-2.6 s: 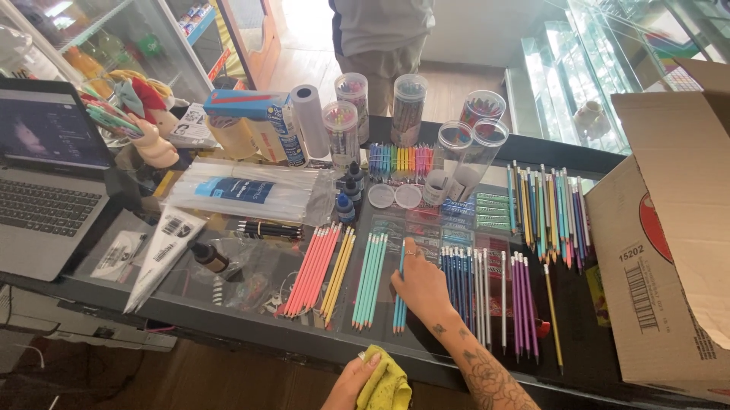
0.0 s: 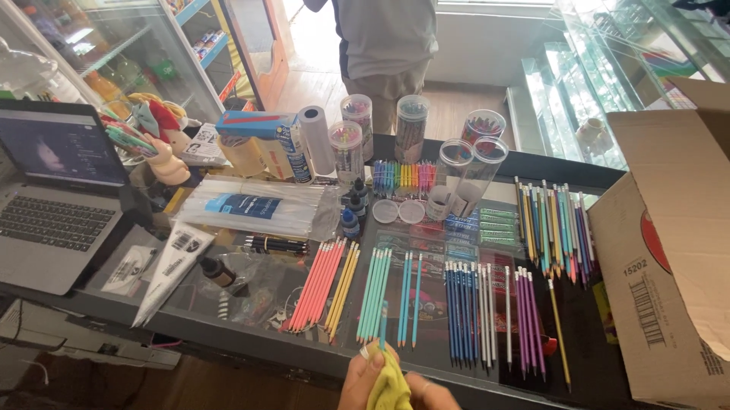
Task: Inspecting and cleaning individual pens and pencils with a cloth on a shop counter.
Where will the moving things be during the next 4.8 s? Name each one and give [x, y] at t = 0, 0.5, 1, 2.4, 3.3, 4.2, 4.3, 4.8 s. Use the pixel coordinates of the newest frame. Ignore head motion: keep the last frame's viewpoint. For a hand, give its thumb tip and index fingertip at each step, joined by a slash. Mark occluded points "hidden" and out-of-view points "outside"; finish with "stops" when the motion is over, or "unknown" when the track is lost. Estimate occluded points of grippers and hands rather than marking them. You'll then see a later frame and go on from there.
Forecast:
yellow-green cloth: [389, 383] [440, 405] outside [375, 399] [343, 367] [397, 365] [383, 376] [384, 402]
light blue pencil: [383, 336] [458, 376] [483, 366] [419, 302] stops
pale yellow pencil: hidden hidden hidden hidden [533, 230] [397, 379] [392, 386] [375, 358]
left hand: [382, 349]/[392, 358] [452, 391]/[451, 402] [456, 398]/outside [367, 368]/[376, 374] [371, 355]/[356, 346] [362, 326]/[386, 327] [361, 328]/[377, 347] [377, 364]/[386, 381]

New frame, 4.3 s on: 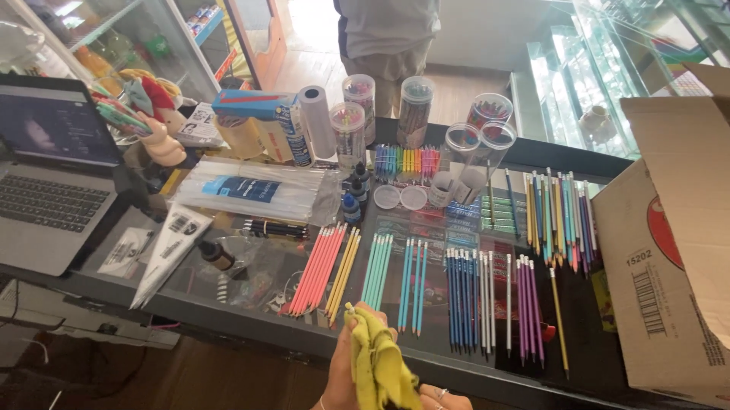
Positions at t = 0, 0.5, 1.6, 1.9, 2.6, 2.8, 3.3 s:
yellow-green cloth: [381, 362] [381, 387] [379, 395] [378, 397] [344, 404] [344, 403] [340, 398]
pale yellow pencil: [389, 371] [373, 344] [463, 370] [499, 326] [352, 278] stops
left hand: [358, 314]/[374, 334] [374, 350]/[383, 367] unknown
right hand: [391, 400]/[385, 392] outside/[383, 399] [496, 339]/[476, 343] [532, 297]/[527, 303] [359, 243]/[364, 250] [360, 243]/[365, 248] [361, 238]/[365, 240]

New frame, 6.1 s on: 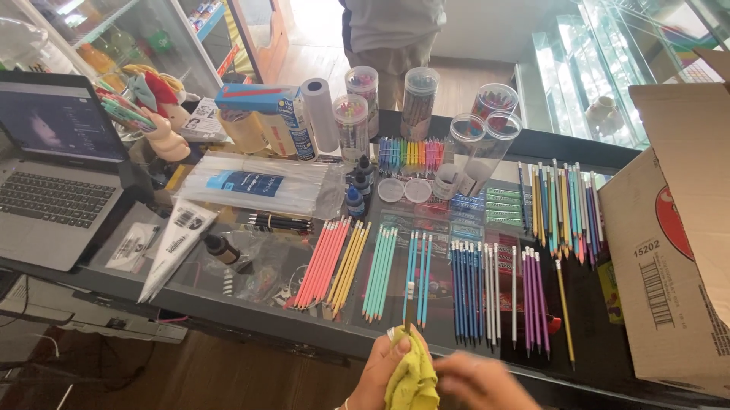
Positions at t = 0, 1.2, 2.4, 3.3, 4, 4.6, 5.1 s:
yellow-green cloth: [412, 374] [407, 382] [390, 374] stops
dark gold pencil: [407, 330] [598, 295] [561, 315] stops
left hand: [411, 337]/[422, 346] [412, 348]/[412, 362] [389, 337]/[401, 360] [388, 336]/[402, 361] [390, 337]/[403, 363] [390, 338]/[402, 365] [393, 340]/[406, 369]
right hand: [463, 362]/[440, 352] [591, 290]/[588, 304] [554, 306]/[563, 295] [549, 259]/[561, 258] [566, 262]/[554, 258] [579, 269]/[558, 267] [595, 275]/[575, 275]

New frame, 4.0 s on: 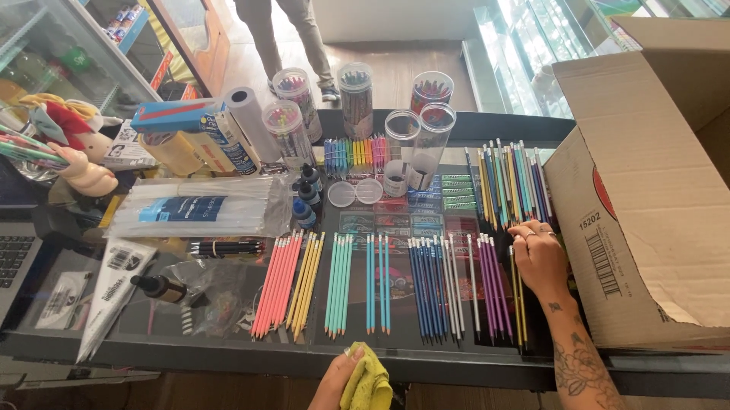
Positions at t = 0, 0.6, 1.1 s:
right hand: [522, 237]/[511, 234] [534, 242]/[515, 243] [550, 246]/[532, 248]

